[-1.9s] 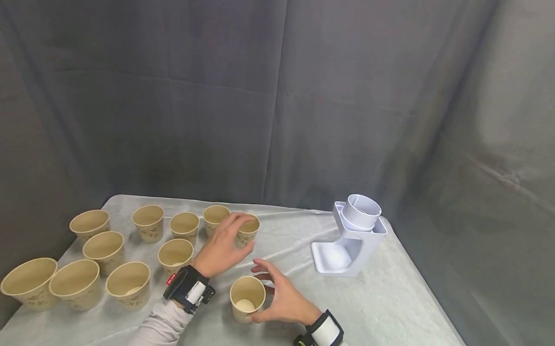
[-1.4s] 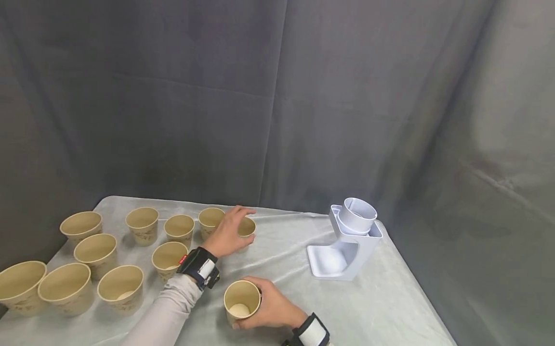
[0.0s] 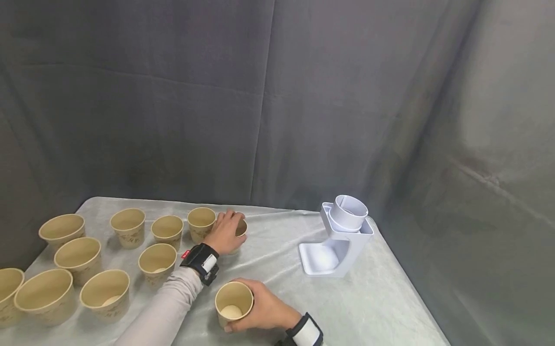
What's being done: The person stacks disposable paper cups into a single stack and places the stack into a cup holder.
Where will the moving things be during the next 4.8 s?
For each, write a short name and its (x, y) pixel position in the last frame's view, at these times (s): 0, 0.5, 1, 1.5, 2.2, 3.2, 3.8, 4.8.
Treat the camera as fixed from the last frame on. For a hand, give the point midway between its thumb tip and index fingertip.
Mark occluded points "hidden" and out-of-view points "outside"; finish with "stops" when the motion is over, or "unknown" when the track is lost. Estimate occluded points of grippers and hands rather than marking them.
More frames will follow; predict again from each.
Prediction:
brown paper cup: (238, 232) (228, 230) (221, 252) (230, 286) (239, 292) (240, 298) (234, 300) (234, 299)
left hand: (248, 223) (239, 215) (232, 234) (243, 264) (249, 275) (248, 276) (180, 232) (178, 250)

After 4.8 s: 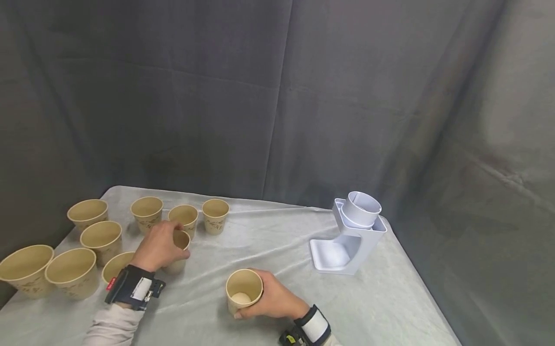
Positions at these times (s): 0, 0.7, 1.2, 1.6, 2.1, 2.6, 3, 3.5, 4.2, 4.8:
brown paper cup: (177, 250) (204, 230) (239, 255) (247, 268) (250, 275) (254, 279) (255, 284) (255, 286) (246, 286) (245, 286)
left hand: (192, 238) (217, 218) (251, 240) (260, 253) (265, 262) (263, 268) (262, 274) (260, 274) (249, 228) (236, 203)

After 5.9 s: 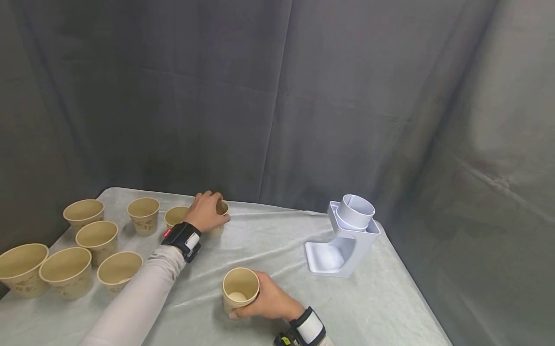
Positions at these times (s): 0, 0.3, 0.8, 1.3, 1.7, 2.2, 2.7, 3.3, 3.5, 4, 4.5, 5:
brown paper cup: (240, 298) (240, 298) (240, 297) (241, 297) (241, 299) (240, 303) (239, 306) (238, 310) (238, 311) (239, 309) (239, 307) (240, 305)
brown paper cup: (220, 213) (221, 218) (223, 221) (227, 232) (232, 248) (237, 271) (244, 276) (247, 279) (249, 281) (250, 284) (251, 284) (245, 287)
left hand: (230, 205) (230, 207) (231, 210) (236, 220) (242, 233) (248, 252) (254, 262) (257, 268) (257, 270) (258, 275) (259, 273) (249, 256)

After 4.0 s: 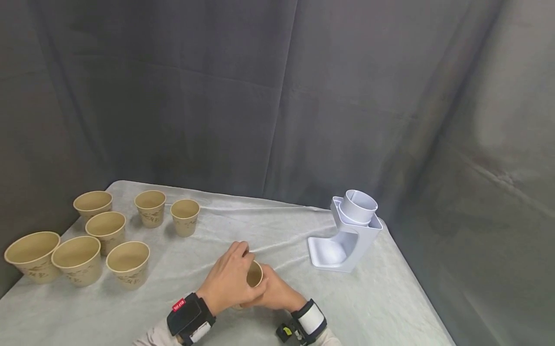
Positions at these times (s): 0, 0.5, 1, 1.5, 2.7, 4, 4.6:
brown paper cup: (128, 263) (128, 263) (128, 263) (128, 263) (134, 262) (178, 240) (225, 241)
left hand: (261, 268) (261, 265) (253, 249) (186, 235) (158, 251) (197, 225) (240, 226)

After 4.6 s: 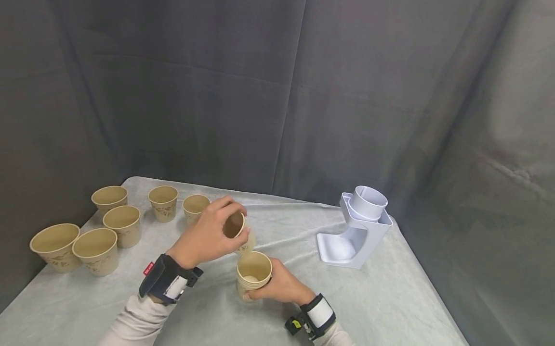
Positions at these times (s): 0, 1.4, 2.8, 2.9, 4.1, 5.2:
brown paper cup: (253, 284) (249, 295) (250, 296) (253, 289) stops
brown paper cup: (238, 231) (262, 264) (260, 268) (258, 267) stops
left hand: (250, 221) (273, 259) (272, 259) (266, 250) (216, 204) (216, 205)

